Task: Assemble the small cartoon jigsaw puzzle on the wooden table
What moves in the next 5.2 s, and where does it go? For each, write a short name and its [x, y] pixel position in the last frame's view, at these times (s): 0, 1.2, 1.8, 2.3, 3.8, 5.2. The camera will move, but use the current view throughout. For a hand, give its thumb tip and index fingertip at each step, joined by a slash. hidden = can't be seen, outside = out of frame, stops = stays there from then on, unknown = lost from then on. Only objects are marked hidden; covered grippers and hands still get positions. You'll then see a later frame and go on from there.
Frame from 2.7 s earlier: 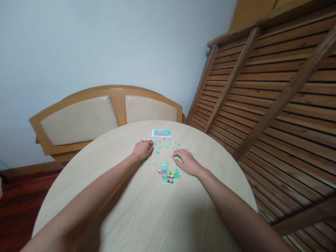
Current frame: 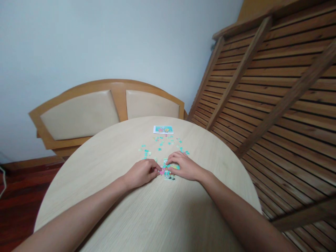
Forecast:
pink and teal jigsaw piece: hidden hidden hidden hidden [153, 164] [160, 168]
left hand: [159, 172]/[162, 172] [157, 174]/[156, 175] [158, 175]/[157, 175] [160, 174]/[156, 174] [154, 164]/[152, 165] [161, 166]/[163, 170]

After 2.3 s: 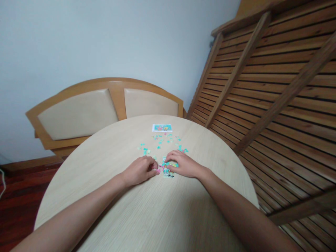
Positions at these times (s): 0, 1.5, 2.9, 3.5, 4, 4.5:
pink and teal jigsaw piece: hidden [152, 162] [159, 166] [155, 166] hidden hidden
left hand: [159, 172]/[155, 172] [153, 162]/[151, 163] [159, 164]/[162, 167] [154, 162]/[156, 166] [156, 173]/[153, 170] [156, 170]/[158, 171]

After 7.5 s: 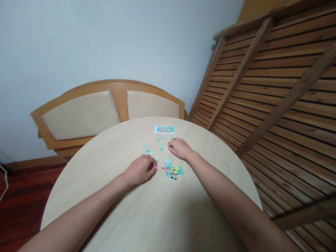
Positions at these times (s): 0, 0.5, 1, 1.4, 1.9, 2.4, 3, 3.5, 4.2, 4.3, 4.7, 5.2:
pink jigsaw piece: [156, 168] [156, 168] [156, 167] hidden hidden hidden hidden [157, 168] [160, 170] [162, 171] stops
small pink jigsaw piece: [169, 146] [162, 158] [160, 158] [162, 163] [165, 169] stops
left hand: [155, 168]/[155, 168] [157, 163]/[159, 159] [156, 160]/[159, 158] [165, 167]/[165, 166] [163, 170]/[165, 171] [165, 168]/[164, 172] [165, 168]/[164, 170] [155, 167]/[153, 164] [160, 170]/[160, 169] [161, 171]/[161, 169] [162, 171]/[162, 170] [151, 173]/[151, 166]
right hand: [169, 148]/[169, 149] [165, 161]/[159, 158] [170, 169]/[168, 161] [172, 169]/[169, 161] [170, 170]/[168, 162] [168, 170]/[166, 162] stops

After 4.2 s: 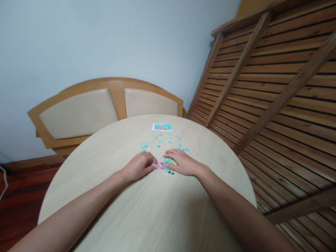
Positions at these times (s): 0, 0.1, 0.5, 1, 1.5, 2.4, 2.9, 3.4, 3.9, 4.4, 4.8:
pink and teal jigsaw piece: hidden hidden hidden [147, 165] [148, 166] [154, 163] [155, 168] stops
left hand: [156, 166]/[157, 165] [158, 167]/[158, 165] [159, 167]/[159, 166] [147, 169]/[148, 163] [147, 167]/[148, 165] [153, 165]/[154, 163] [153, 167]/[153, 168] [154, 177]/[152, 174] [151, 163]/[153, 165] [153, 167]/[157, 166] [154, 170]/[159, 167]
right hand: [165, 166]/[163, 158] [165, 166]/[163, 158] [165, 166]/[163, 158] [163, 165]/[161, 158] [157, 169]/[157, 166] [159, 169]/[159, 168] stops

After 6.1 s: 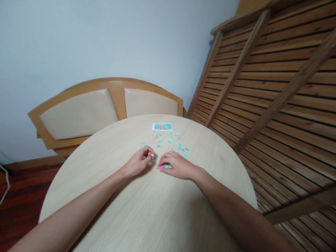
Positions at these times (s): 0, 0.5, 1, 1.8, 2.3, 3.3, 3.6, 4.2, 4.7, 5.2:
pink and teal jigsaw piece: [153, 156] [157, 163] [160, 161] [160, 163] hidden hidden hidden [160, 164] stops
left hand: [153, 156]/[153, 156] [157, 161]/[157, 163] [162, 160]/[161, 160] [162, 161]/[159, 162] [157, 169]/[162, 166] [156, 171]/[162, 170] [157, 169]/[162, 169] [149, 157]/[151, 158] stops
right hand: [160, 169]/[159, 169] [160, 170]/[159, 168] [161, 169]/[161, 164] [161, 170]/[161, 161] [172, 157]/[169, 153] [184, 151]/[182, 149] [185, 151]/[183, 151] [186, 154]/[182, 151] [184, 152]/[181, 151] [184, 143]/[180, 138]

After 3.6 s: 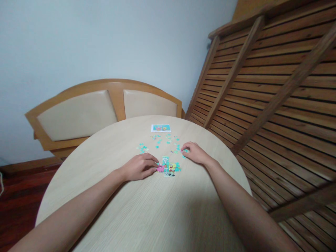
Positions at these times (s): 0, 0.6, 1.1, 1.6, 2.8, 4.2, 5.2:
teal jigsaw piece with pink marking: [182, 150] [182, 152] [180, 152] hidden [187, 151] [159, 160] [162, 162]
left hand: [156, 170]/[160, 170] [147, 158]/[150, 159] [149, 158]/[150, 158] [149, 158]/[150, 158] [149, 158]/[151, 157] [161, 173]/[160, 160] [161, 174]/[166, 166]
right hand: [183, 152]/[181, 152] [184, 154]/[181, 152] [182, 153]/[179, 152] [182, 144]/[179, 139] [189, 152]/[190, 153] [162, 160]/[159, 161] [166, 164]/[164, 161]

